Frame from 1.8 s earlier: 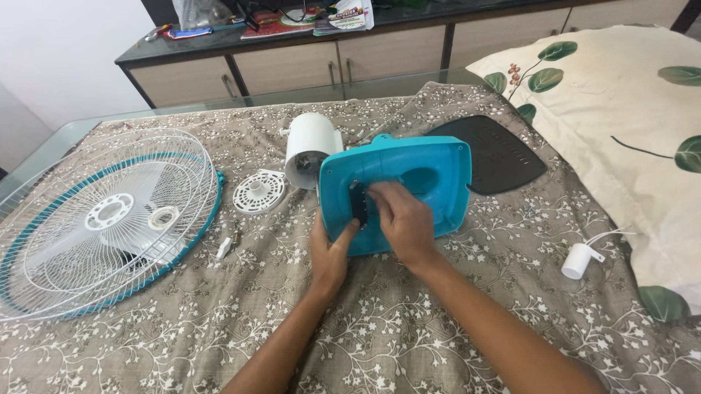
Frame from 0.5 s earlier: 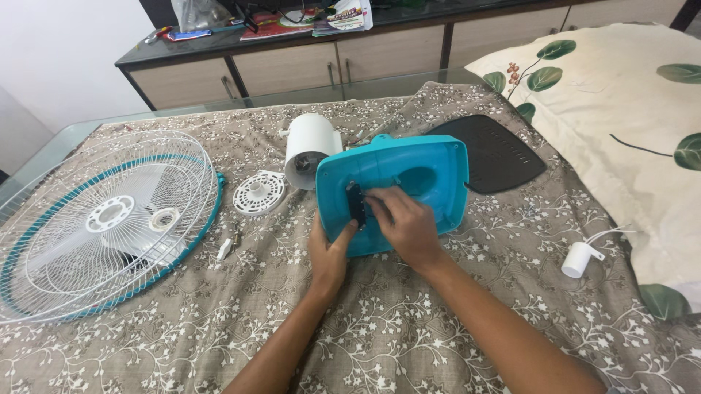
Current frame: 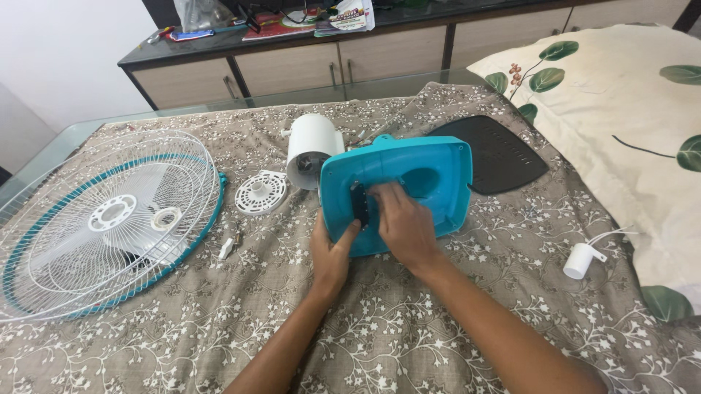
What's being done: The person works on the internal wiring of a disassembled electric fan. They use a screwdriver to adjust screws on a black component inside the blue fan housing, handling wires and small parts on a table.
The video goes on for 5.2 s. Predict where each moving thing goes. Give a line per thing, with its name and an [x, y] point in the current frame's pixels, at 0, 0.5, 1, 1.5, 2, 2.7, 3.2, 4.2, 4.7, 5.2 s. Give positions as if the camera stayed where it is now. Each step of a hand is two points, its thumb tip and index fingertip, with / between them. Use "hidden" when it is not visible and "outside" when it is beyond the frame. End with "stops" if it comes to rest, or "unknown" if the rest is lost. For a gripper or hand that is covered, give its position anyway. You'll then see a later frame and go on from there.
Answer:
right hand: [380, 200]/[375, 192] [372, 204]/[375, 194] [371, 201]/[373, 195] [374, 199]/[376, 193] [373, 200]/[373, 193] [390, 209]/[395, 201] [383, 214]/[388, 205] [377, 216]/[377, 209] [380, 213]/[380, 207] [380, 209]/[381, 207]

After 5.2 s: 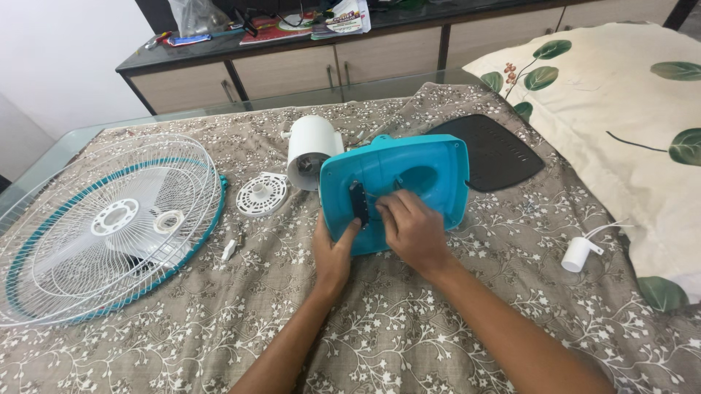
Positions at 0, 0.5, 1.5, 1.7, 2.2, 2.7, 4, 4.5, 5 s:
left hand: [357, 220]/[347, 205] [356, 219]/[348, 206] [356, 220]/[348, 206] [357, 220]/[348, 205] [357, 219]/[348, 205] [356, 219]/[347, 204] [367, 224]/[368, 209] [363, 219]/[363, 212] [366, 217]/[360, 212]
right hand: [381, 206]/[382, 204] [380, 205]/[383, 204] [379, 209]/[381, 208] [378, 208]/[382, 208] [378, 206]/[383, 206] [373, 207]/[380, 204] [379, 217]/[379, 209] stops

